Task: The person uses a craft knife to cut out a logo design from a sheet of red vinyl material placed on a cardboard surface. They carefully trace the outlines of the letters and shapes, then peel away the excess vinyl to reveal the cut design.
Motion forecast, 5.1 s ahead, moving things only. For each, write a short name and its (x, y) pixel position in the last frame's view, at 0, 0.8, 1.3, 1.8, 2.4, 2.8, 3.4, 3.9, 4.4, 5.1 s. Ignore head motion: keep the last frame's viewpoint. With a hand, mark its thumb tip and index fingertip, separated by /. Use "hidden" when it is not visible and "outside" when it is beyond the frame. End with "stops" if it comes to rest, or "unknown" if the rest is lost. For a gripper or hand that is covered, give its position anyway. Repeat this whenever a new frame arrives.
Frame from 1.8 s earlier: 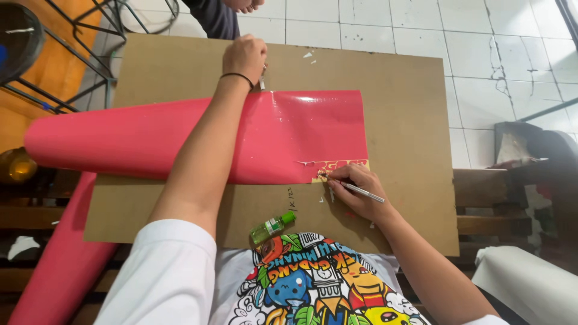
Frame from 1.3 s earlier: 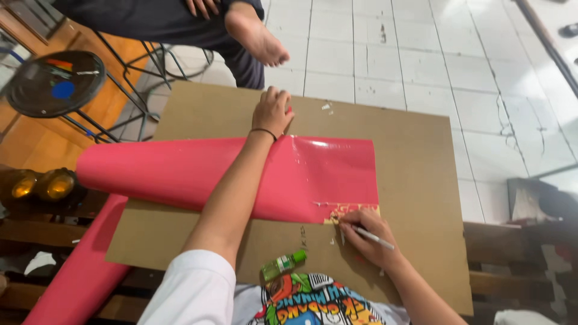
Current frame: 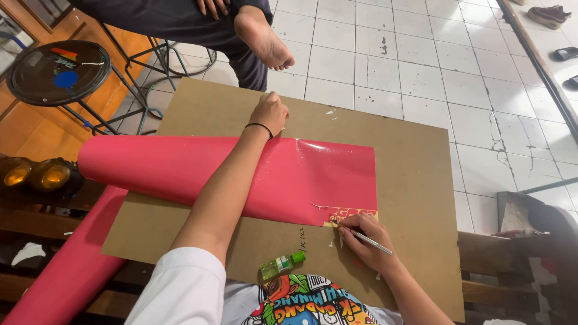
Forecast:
red vinyl sheet with cut logo: (226, 177) (226, 177) (226, 177) (226, 177) (226, 177) (226, 177) (227, 172) (236, 173) (241, 175) (246, 174)
left hand: (283, 109)/(286, 121) (277, 107)/(279, 108) (284, 96)/(287, 84) (273, 110)/(278, 114) (271, 112)/(274, 108) (272, 114)/(264, 91) (331, 218)/(325, 208) (334, 219)/(325, 214) (323, 213)/(319, 216) (321, 212)/(317, 214)
right hand: (342, 230)/(342, 227) (342, 230)/(342, 227) (343, 230)/(343, 228) (342, 230)/(343, 227) (343, 229)/(342, 227) (341, 230)/(342, 223) (349, 225)/(350, 221) (350, 224)/(352, 220) (348, 222)/(350, 217) (339, 226)/(340, 222)

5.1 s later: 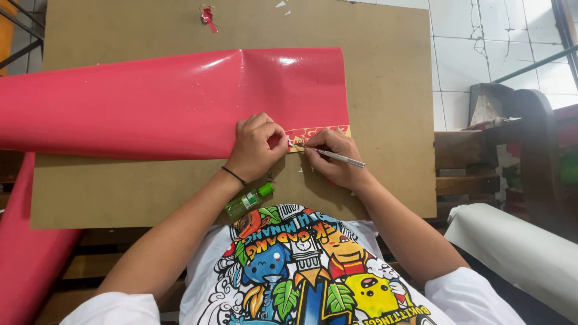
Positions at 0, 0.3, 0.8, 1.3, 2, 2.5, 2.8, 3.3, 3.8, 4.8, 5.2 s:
silver craft knife: (335, 156) (335, 155) (333, 156) (333, 154) (337, 162) (338, 154) (339, 155) (353, 148) (383, 100) (304, 50) (221, 27)
red vinyl sheet with cut logo: (185, 107) (186, 107) (186, 106) (187, 107) (144, 109) (144, 109) (144, 109) (144, 109) (144, 109) (144, 109) (151, 110)
crumpled wad of red and white vinyl scraps: (208, 17) (208, 17) (208, 17) (208, 17) (208, 17) (207, 17) (207, 16) (207, 16) (197, 9) stops
thin strip of excess vinyl: (289, 142) (288, 141) (288, 139) (285, 134) (236, 56) hidden hidden hidden hidden hidden hidden
left hand: (286, 138)/(281, 141) (284, 137)/(280, 139) (284, 135)/(281, 137) (280, 128)/(275, 131) (237, 58)/(233, 54) (206, 15)/(213, 23) (207, 17)/(214, 27) (202, 4)/outside (277, 41)/(274, 18) (243, 58)/(230, 30) (250, 85)/(244, 66)
right hand: (307, 150)/(308, 145) (307, 150)/(308, 145) (306, 152)/(306, 147) (306, 148)/(307, 144) (307, 155)/(307, 147) (309, 148)/(308, 146) (309, 149)/(309, 146) (319, 141)/(321, 137) (377, 83)/(358, 68) (269, 27)/(269, 27) (209, 16)/(210, 14)

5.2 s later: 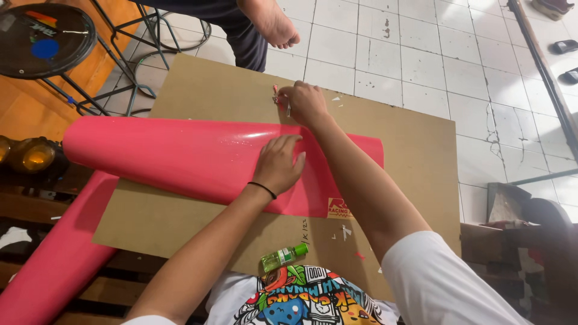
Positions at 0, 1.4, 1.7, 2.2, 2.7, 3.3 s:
silver craft knife: (288, 107) (302, 111) (295, 112) (294, 112) (303, 107) (291, 111)
left hand: (304, 155)/(302, 139) (279, 101)/(279, 99) (278, 99)/(280, 98) stops
right hand: (282, 98)/(282, 96) (296, 102)/(290, 94) (287, 104)/(283, 101) (291, 104)/(282, 102) (292, 98)/(290, 95) (288, 102)/(279, 99)

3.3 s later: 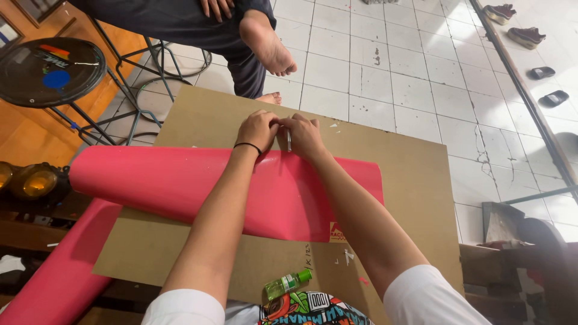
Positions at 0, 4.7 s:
silver craft knife: (289, 138) (433, 233)
right hand: (287, 130)/(278, 126) (423, 210)/(416, 207)

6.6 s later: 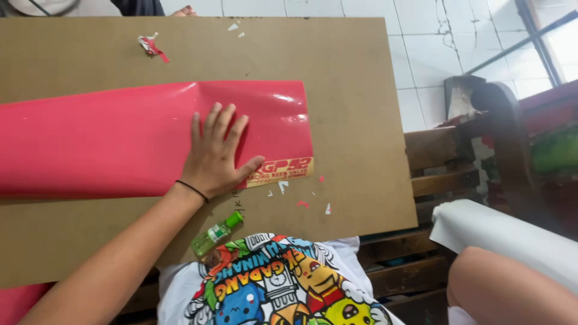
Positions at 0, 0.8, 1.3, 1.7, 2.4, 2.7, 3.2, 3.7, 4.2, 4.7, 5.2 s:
silver craft knife: hidden (365, 182) (347, 170) (351, 136) (347, 137) (360, 144) (345, 182) (342, 184) (343, 181) (352, 180) (352, 177)
red vinyl sheet with cut logo: (163, 140) (164, 141) (175, 138) (174, 139) (170, 137) (169, 139) (171, 138) (171, 138) (169, 136) stops
left hand: (264, 160)/(245, 116) (299, 150)/(298, 141) (307, 174)/(304, 149) (307, 173)/(305, 148) (306, 174)/(305, 148) (310, 177)/(307, 135) (308, 171)/(302, 152) (297, 148)/(288, 147) (302, 150)/(300, 146) (311, 155)/(304, 147) (308, 149)/(303, 150)

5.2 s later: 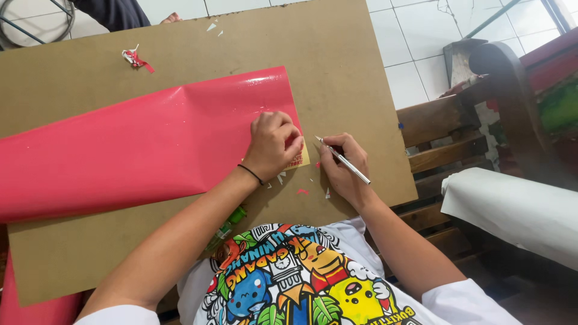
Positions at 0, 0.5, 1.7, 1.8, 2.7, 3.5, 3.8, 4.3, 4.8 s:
silver craft knife: (345, 161) (328, 160) (325, 167) (328, 163) (324, 163) (322, 160) (319, 158) (318, 158) (317, 162)
white-backed piece of excess vinyl: hidden (295, 137) (286, 137) (284, 131) (289, 131) (288, 137) stops
left hand: (300, 139)/(295, 140) (291, 136)/(286, 139) (282, 137)/(276, 136) (280, 136)/(274, 136) (287, 133)/(281, 130) (285, 132)/(283, 130) (282, 132)/(281, 131) stops
right hand: (324, 147)/(326, 141) (311, 144)/(310, 137) (308, 150)/(307, 146) (309, 149)/(308, 143) (308, 148)/(308, 139) (306, 145)/(308, 137) (303, 144)/(304, 137) (301, 142)/(302, 136) (295, 151)/(296, 145)

